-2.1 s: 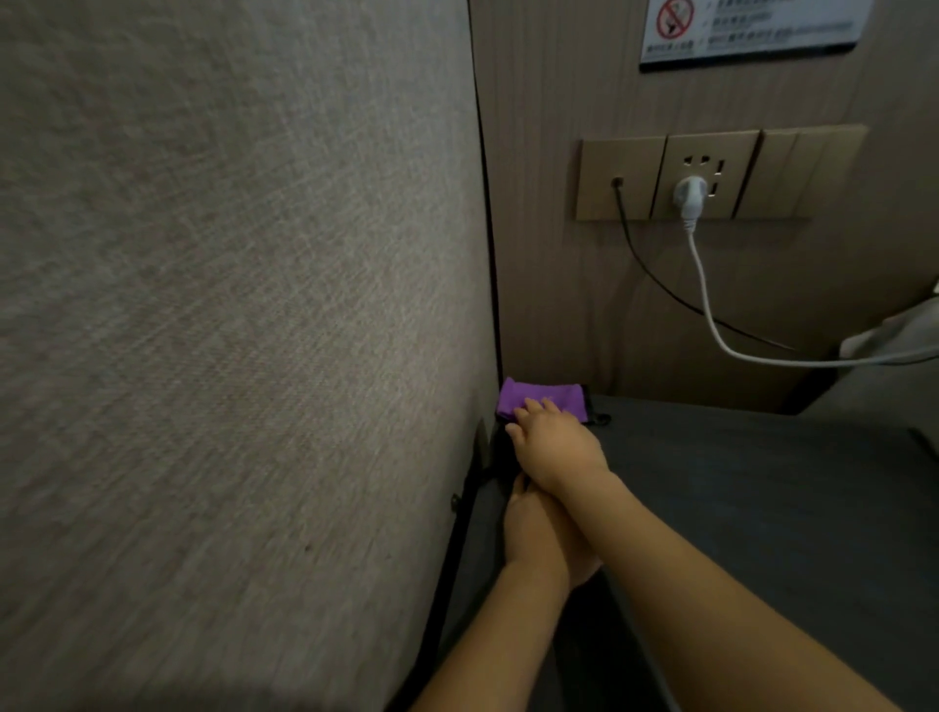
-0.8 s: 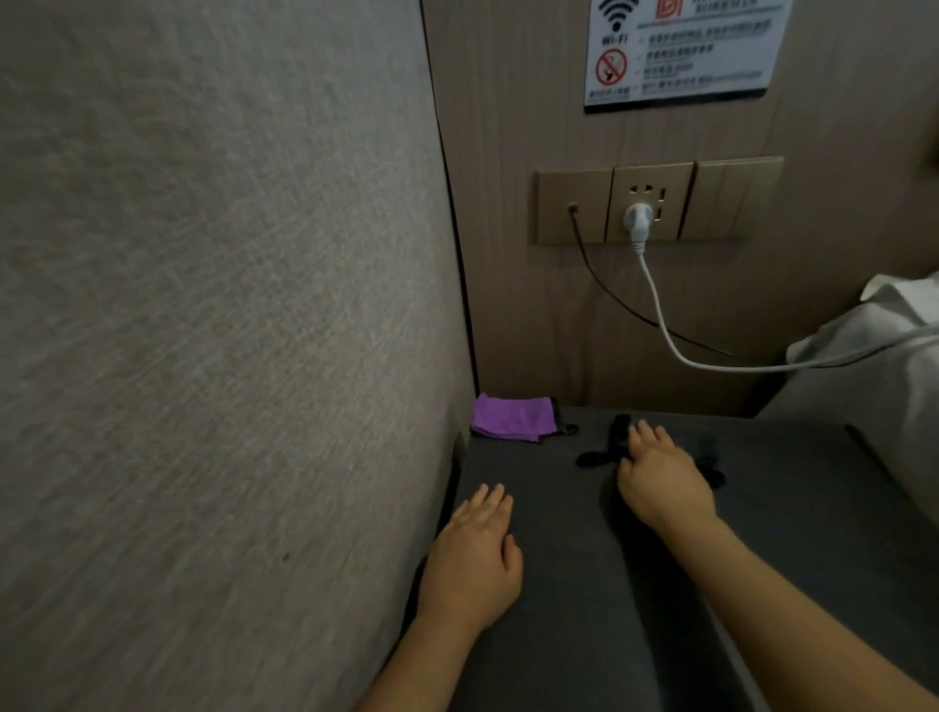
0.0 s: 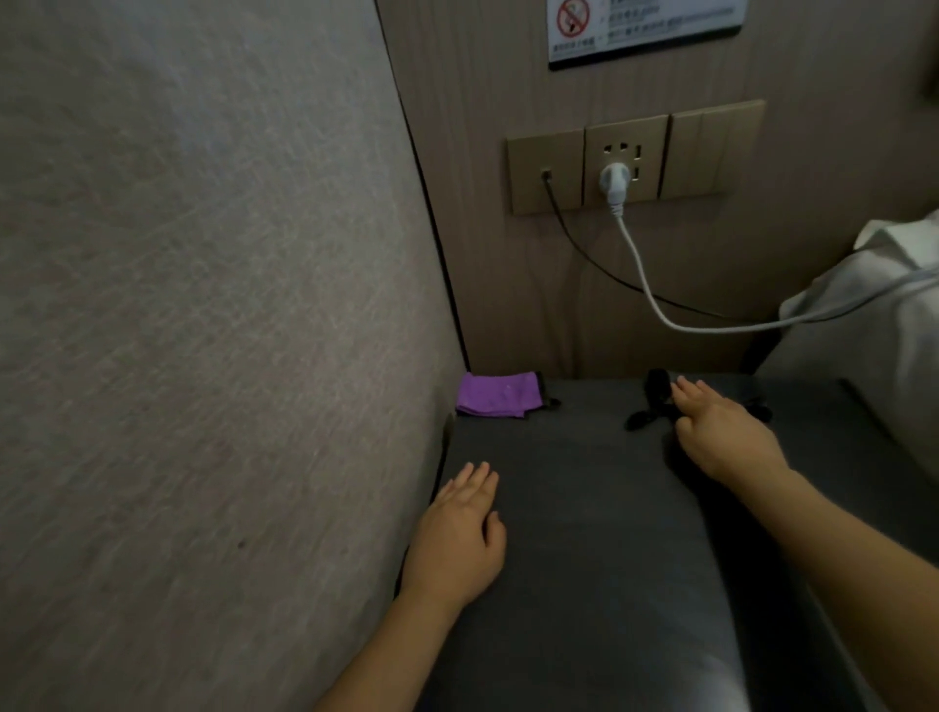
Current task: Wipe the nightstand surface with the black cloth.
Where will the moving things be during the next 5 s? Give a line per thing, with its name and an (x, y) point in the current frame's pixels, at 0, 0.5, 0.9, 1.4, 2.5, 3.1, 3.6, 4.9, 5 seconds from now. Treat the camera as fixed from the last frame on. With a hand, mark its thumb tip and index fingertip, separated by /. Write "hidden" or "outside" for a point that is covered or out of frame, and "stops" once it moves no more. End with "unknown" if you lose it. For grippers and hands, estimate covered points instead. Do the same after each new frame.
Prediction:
black cloth: (707, 398) (802, 399) (832, 408) (713, 447) (502, 442) (792, 453) (865, 468) (638, 481) (700, 481)
left hand: (494, 508)/(496, 456) (495, 512)/(496, 458) (496, 511)/(495, 463) (498, 522)/(494, 470) (497, 536)/(503, 498) (499, 559)/(496, 508) (502, 576)/(502, 518) (502, 590)/(501, 523) (501, 589)/(500, 523)
right hand: (680, 409)/(673, 374) (775, 411)/(769, 374) (799, 422)/(789, 387) (678, 463)/(673, 419) (484, 469)/(468, 438) (772, 475)/(748, 428) (823, 491)/(816, 441) (629, 512)/(599, 453) (694, 514)/(658, 452)

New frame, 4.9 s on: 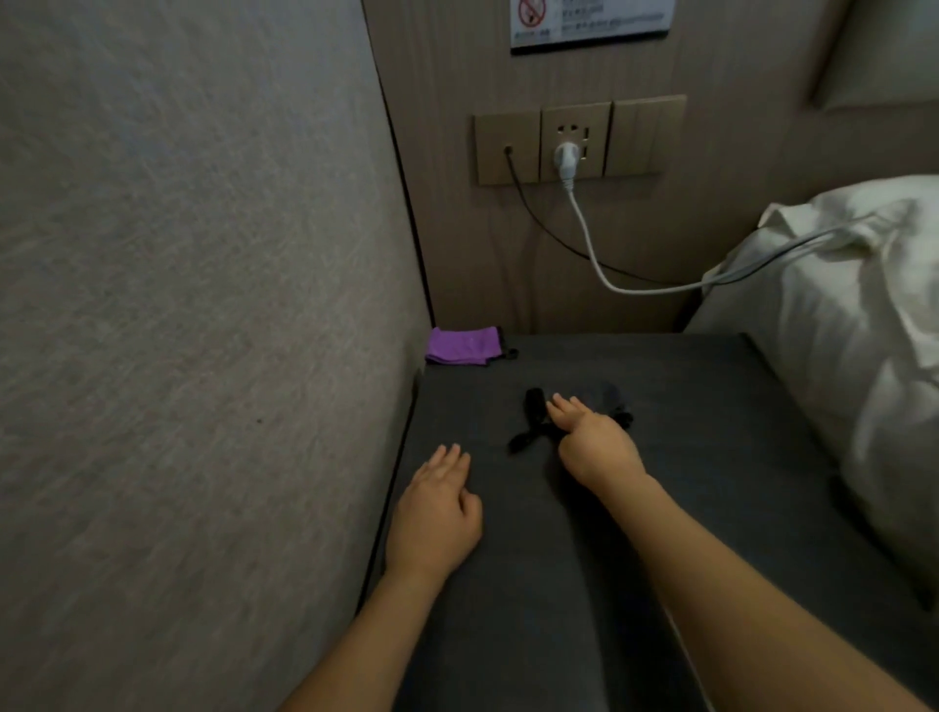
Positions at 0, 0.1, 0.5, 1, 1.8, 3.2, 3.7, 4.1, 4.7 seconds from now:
black cloth: (578, 408) (627, 406) (758, 407) (678, 419) (440, 424) (739, 451) (466, 440) (449, 447) (709, 448)
left hand: (465, 489)/(465, 444) (465, 488)/(464, 444) (464, 491)/(464, 441) (467, 486)/(467, 440) (470, 506)/(470, 498) (463, 506)/(464, 457) unknown
right hand: (570, 432)/(548, 388) (621, 431)/(596, 386) (747, 440)/(725, 388) (651, 439)/(649, 396) (426, 452)/(415, 418) (710, 475)/(704, 426) (417, 454)/(431, 429) (433, 469)/(430, 436) (694, 449)/(681, 423)

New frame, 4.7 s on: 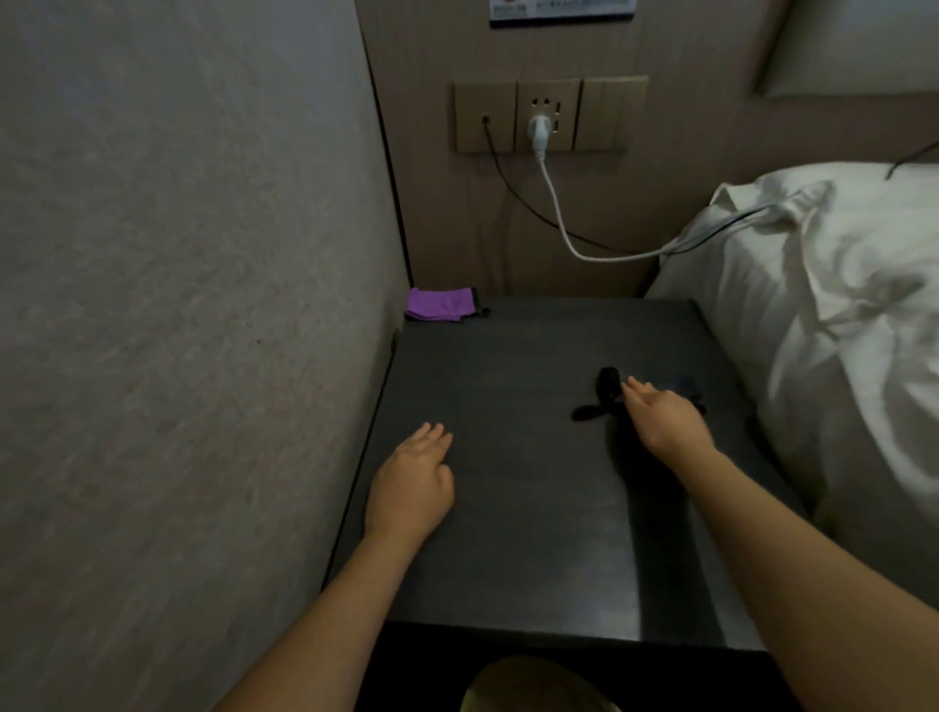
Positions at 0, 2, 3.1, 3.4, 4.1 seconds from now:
black cloth: (650, 392) (471, 406) (638, 423) (459, 419) (502, 420)
left hand: (436, 464)/(445, 428) (437, 473)/(442, 431) (430, 501)/(437, 450) (431, 499)/(440, 453) (433, 508)/(440, 455)
right hand: (636, 391)/(629, 372) (451, 424)/(445, 398) (604, 441)/(609, 403) (428, 441)/(431, 419) (491, 441)/(475, 410)

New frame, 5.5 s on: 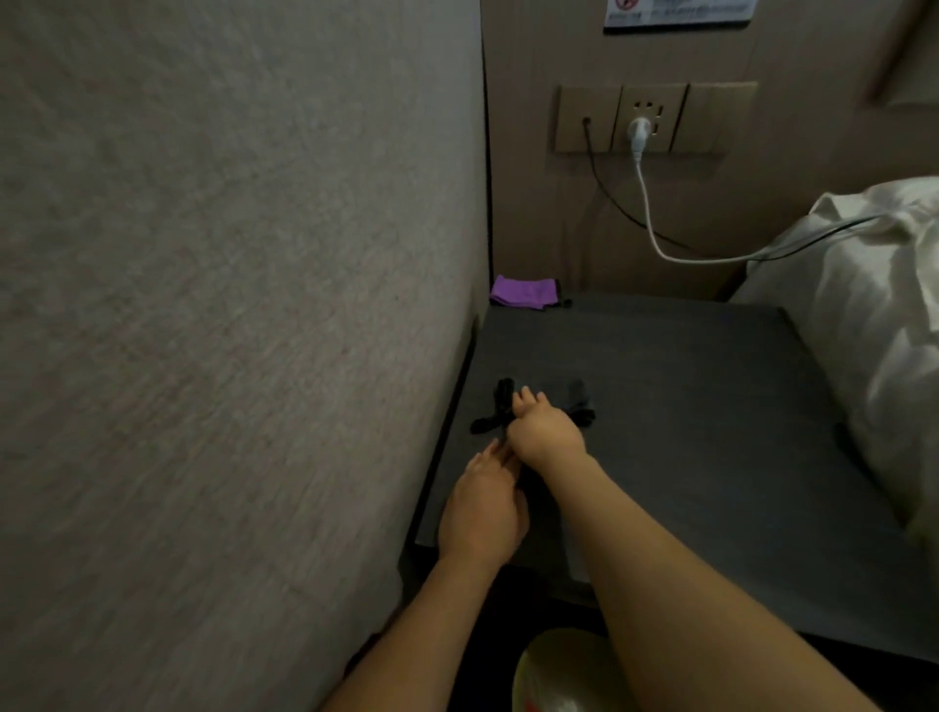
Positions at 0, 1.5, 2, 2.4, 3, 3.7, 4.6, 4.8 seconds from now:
black cloth: (544, 402) (778, 442) (753, 438) (580, 408) (517, 423) (847, 464) (516, 440) (493, 448)
left hand: (512, 479)/(524, 437) (531, 403)/(538, 373) (543, 355)/(540, 369) (542, 355)/(541, 364) (539, 356)/(540, 367) (529, 387)/(537, 362) (531, 386)/(535, 375) (529, 390)/(536, 373)
right hand: (517, 417)/(516, 386) (766, 471)/(744, 421) (709, 452)/(720, 419) (540, 425)/(553, 387) (506, 460)/(486, 419) (819, 489)/(808, 446) (467, 491)/(478, 447) (444, 511)/(435, 489)

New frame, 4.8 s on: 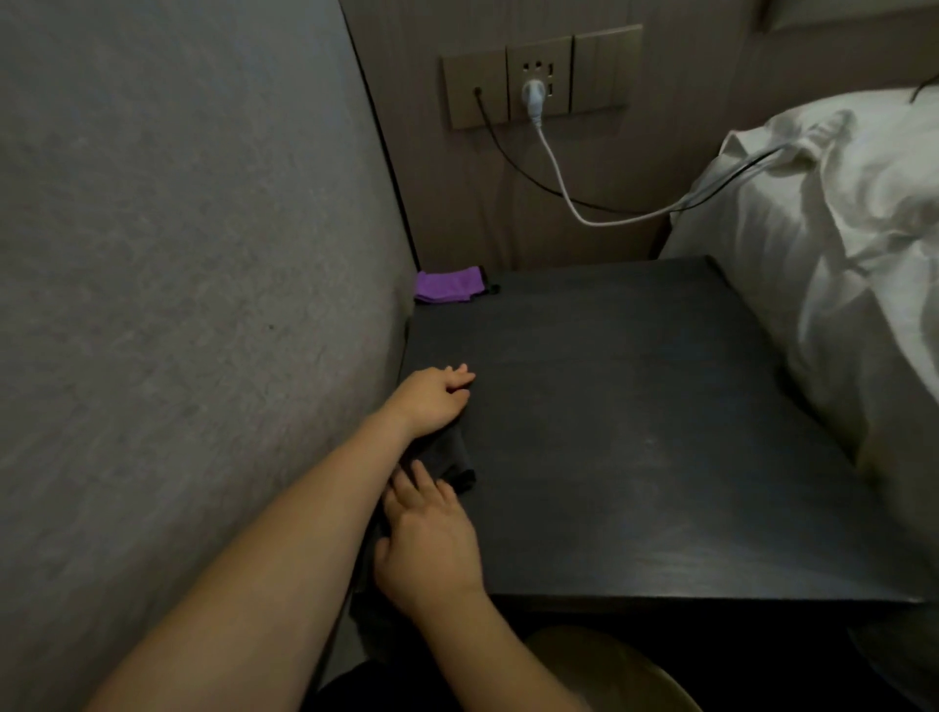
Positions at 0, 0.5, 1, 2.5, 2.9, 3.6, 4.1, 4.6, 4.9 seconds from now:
black cloth: (428, 465) (553, 462) (794, 448) (514, 499) (748, 483) (623, 516) (437, 510) (591, 524) (762, 521)
left hand: (463, 391)/(470, 370) (466, 404)/(471, 368) (464, 404)/(468, 370) (458, 416)/(466, 381) (457, 415)/(466, 379) (463, 420)/(466, 392) (466, 412)/(463, 396) (467, 424)/(466, 393) (470, 434)/(463, 396)
right hand: (379, 552)/(375, 523) (547, 525)/(518, 482) (785, 494)/(753, 437) (503, 576)/(478, 544) (733, 516)/(709, 460) (573, 568)/(583, 501) (376, 604)/(374, 566) (592, 579)/(547, 531) (757, 566)/(723, 503)

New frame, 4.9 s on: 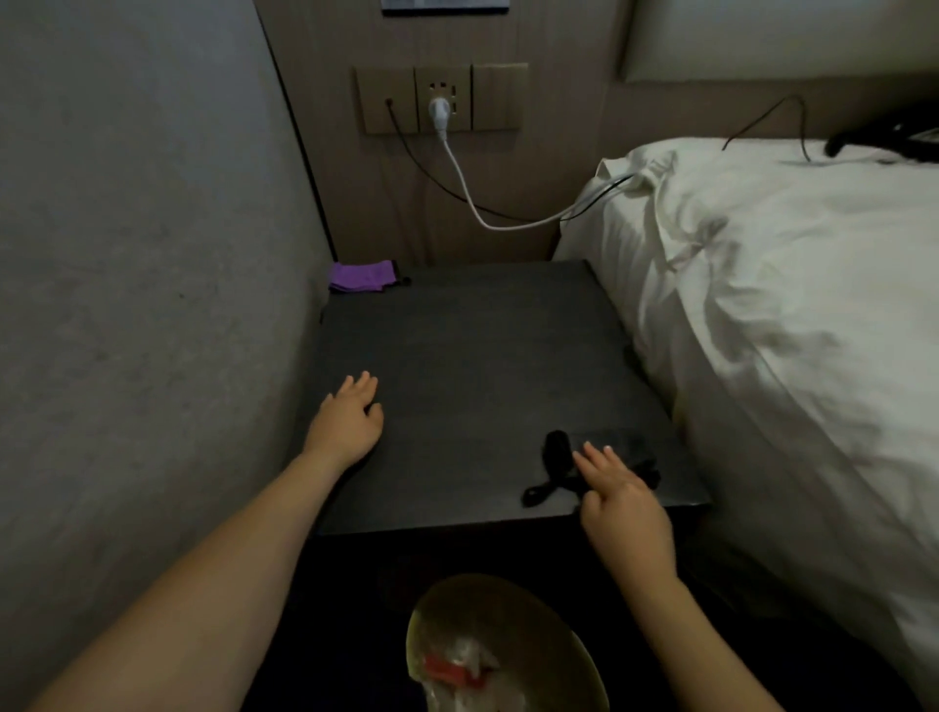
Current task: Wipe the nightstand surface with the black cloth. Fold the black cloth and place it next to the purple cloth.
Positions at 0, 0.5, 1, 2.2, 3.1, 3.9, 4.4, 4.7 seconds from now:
black cloth: (600, 457) (660, 472) (383, 487) (570, 486) (418, 396) (430, 406) (382, 335) (363, 302)
left hand: (376, 403)/(371, 373) (378, 419)/(370, 391) (367, 393)/(367, 401) (356, 418)/(367, 392) (351, 420)/(354, 370) (423, 435)/(420, 390) (374, 352)/(372, 321) (369, 322)/(358, 295)
right hand: (595, 490)/(575, 446) (617, 516)/(633, 467) (334, 583)/(344, 518) (576, 559)/(541, 516) (396, 434)/(388, 386) (451, 430)/(431, 392) (390, 359)/(381, 327) (370, 328)/(368, 300)

